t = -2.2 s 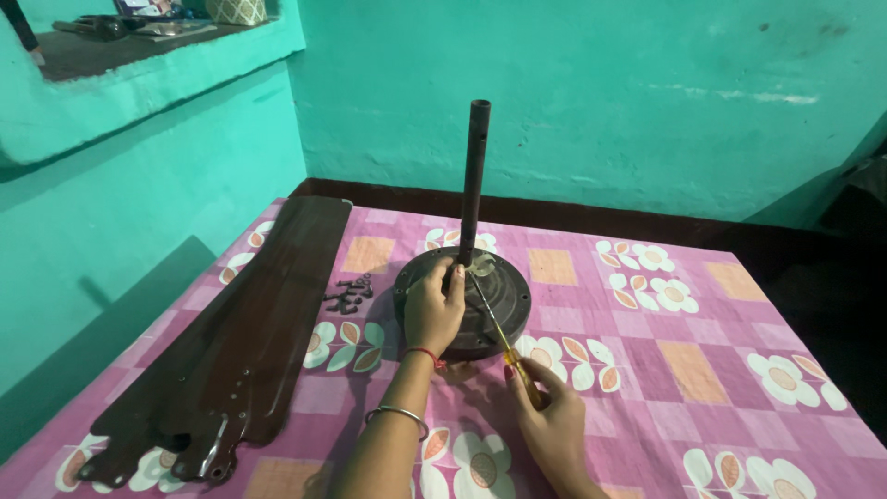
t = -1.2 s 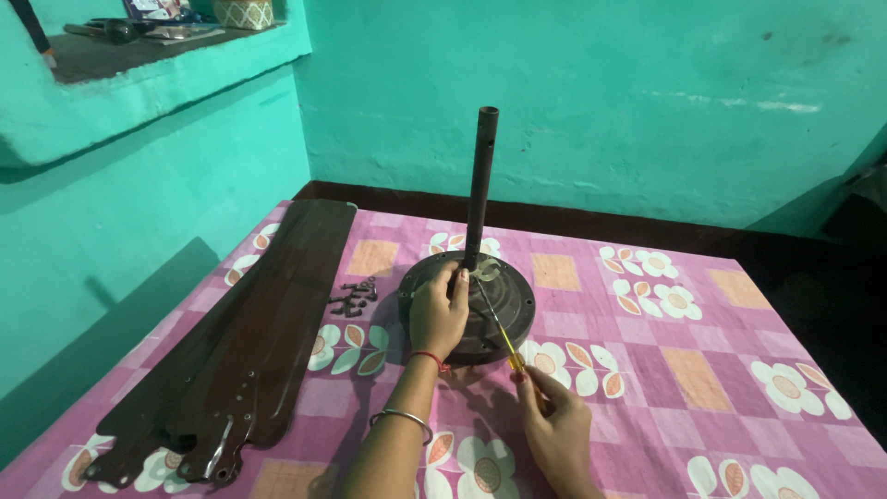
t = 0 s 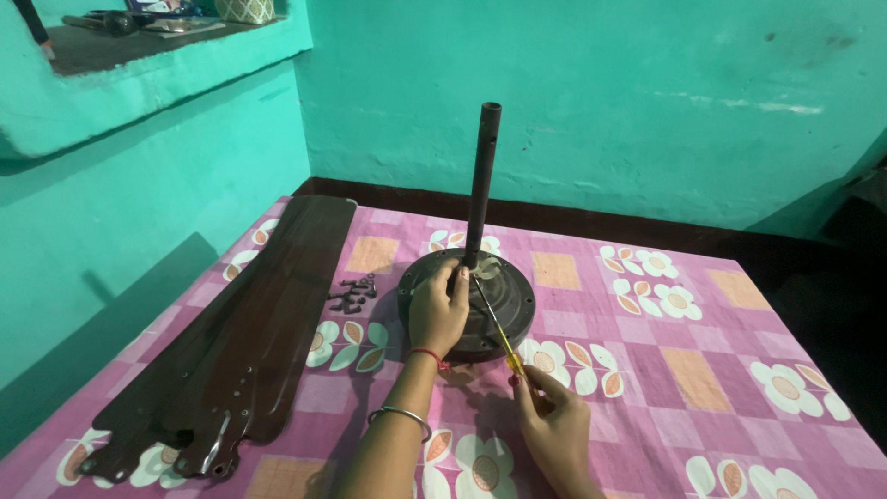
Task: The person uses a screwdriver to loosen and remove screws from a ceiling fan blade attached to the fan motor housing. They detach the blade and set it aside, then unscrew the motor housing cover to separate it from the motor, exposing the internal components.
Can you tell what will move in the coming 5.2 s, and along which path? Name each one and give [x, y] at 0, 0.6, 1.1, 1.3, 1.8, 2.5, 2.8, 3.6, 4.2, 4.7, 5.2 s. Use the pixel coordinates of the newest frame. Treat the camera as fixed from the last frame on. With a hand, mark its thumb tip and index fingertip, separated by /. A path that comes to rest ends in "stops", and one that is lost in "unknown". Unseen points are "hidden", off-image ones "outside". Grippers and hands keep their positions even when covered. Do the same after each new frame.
right hand: [521, 382]/[525, 369] [518, 385]/[525, 370] [515, 382]/[526, 363] [521, 379]/[518, 372] [517, 380]/[521, 365] [516, 385]/[526, 360] [522, 383]/[523, 368] [525, 377]/[515, 382] [523, 377]/[504, 387] stops

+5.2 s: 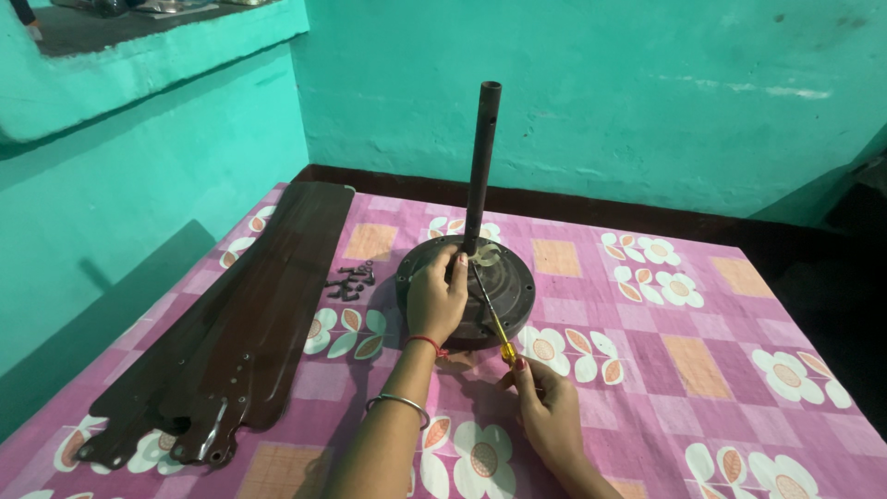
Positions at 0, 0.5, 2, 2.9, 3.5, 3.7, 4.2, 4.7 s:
right hand: [519, 362]/[502, 379] [522, 362]/[506, 385] [519, 368]/[525, 354] stops

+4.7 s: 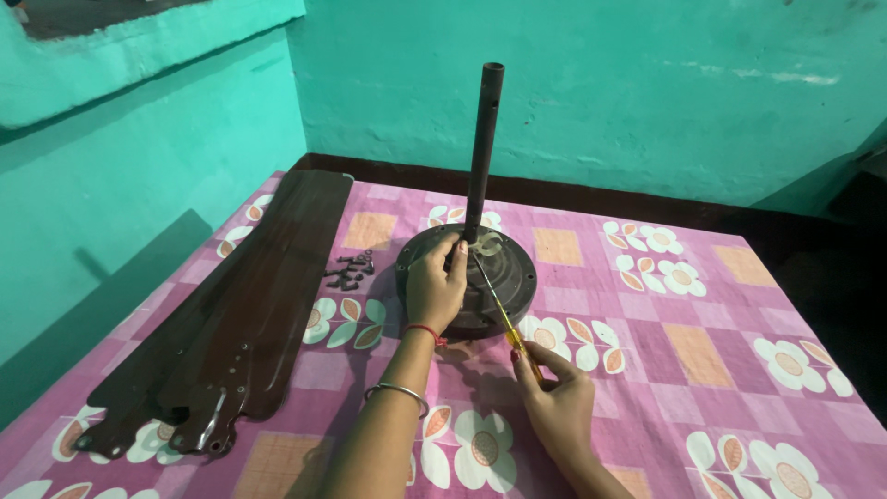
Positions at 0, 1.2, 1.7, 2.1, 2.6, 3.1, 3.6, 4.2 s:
right hand: [521, 359]/[525, 346] [521, 357]/[525, 345] [527, 357]/[525, 344] [529, 356]/[524, 346] [525, 353]/[517, 352] [524, 353]/[514, 354] [524, 352]/[512, 360] [525, 356]/[525, 341]

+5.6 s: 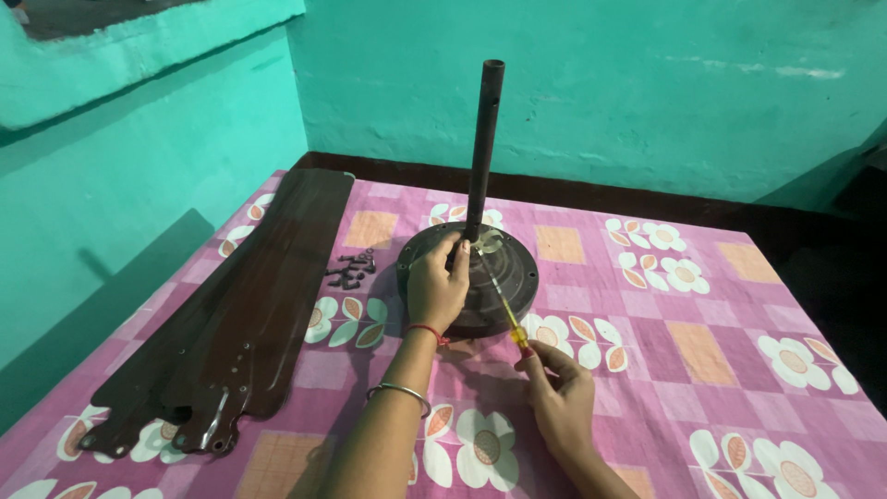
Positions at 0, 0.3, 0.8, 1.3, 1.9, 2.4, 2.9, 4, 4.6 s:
yellow-handled screwdriver: [513, 322] [563, 306] [543, 241] [519, 220] [520, 220] [513, 223] [488, 231] [337, 266] [350, 264]
small beige plastic fitting: [488, 241] [488, 241] [488, 241] [484, 240] [483, 244] [484, 247] [479, 244] [343, 317] [347, 319]
left hand: [466, 244]/[462, 235] [465, 245]/[462, 234] [468, 242]/[459, 233] [462, 244]/[459, 235] [458, 241]/[456, 233] [464, 245]/[455, 237] [467, 248]/[462, 235] [314, 284]/[319, 275] [322, 292]/[328, 293]
right hand: [530, 354]/[525, 342] [530, 351]/[538, 340] [502, 273]/[514, 270] [478, 250]/[494, 247] [475, 256]/[495, 252] [479, 258]/[495, 255] [476, 264]/[492, 247] [354, 301]/[356, 290] [361, 298]/[364, 292]

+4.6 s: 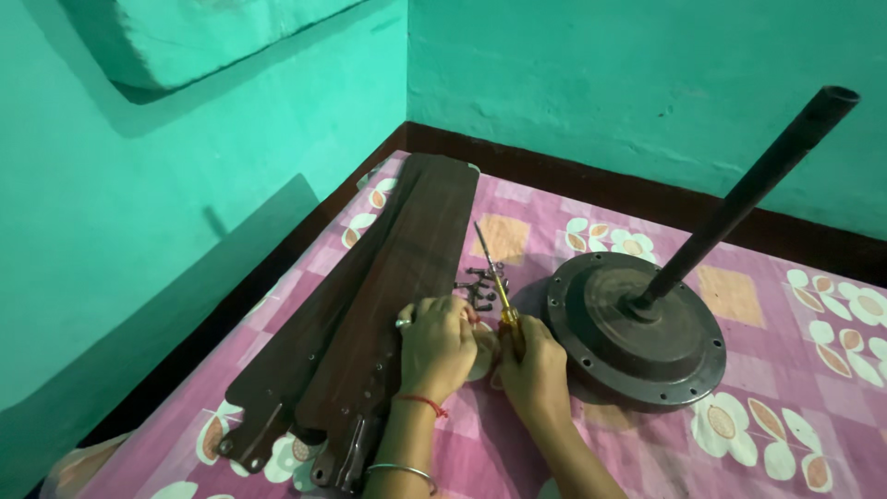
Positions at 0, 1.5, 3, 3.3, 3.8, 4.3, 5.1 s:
yellow-handled screwdriver: [502, 292] [514, 294] [665, 456] [665, 456] hidden hidden hidden
small beige plastic fitting: [481, 349] [485, 350] [462, 353] stops
left hand: [464, 319]/[470, 321] [471, 320]/[479, 307] [555, 312]/[546, 290] [550, 308]/[547, 286] [531, 290]/[549, 274] [521, 286]/[553, 269] [542, 290]/[555, 270]
right hand: [508, 334]/[513, 327] [513, 335]/[519, 327] [739, 299]/[697, 289] [688, 255]/[648, 276] [690, 244]/[651, 285] [704, 261]/[659, 292] [723, 255]/[668, 288]

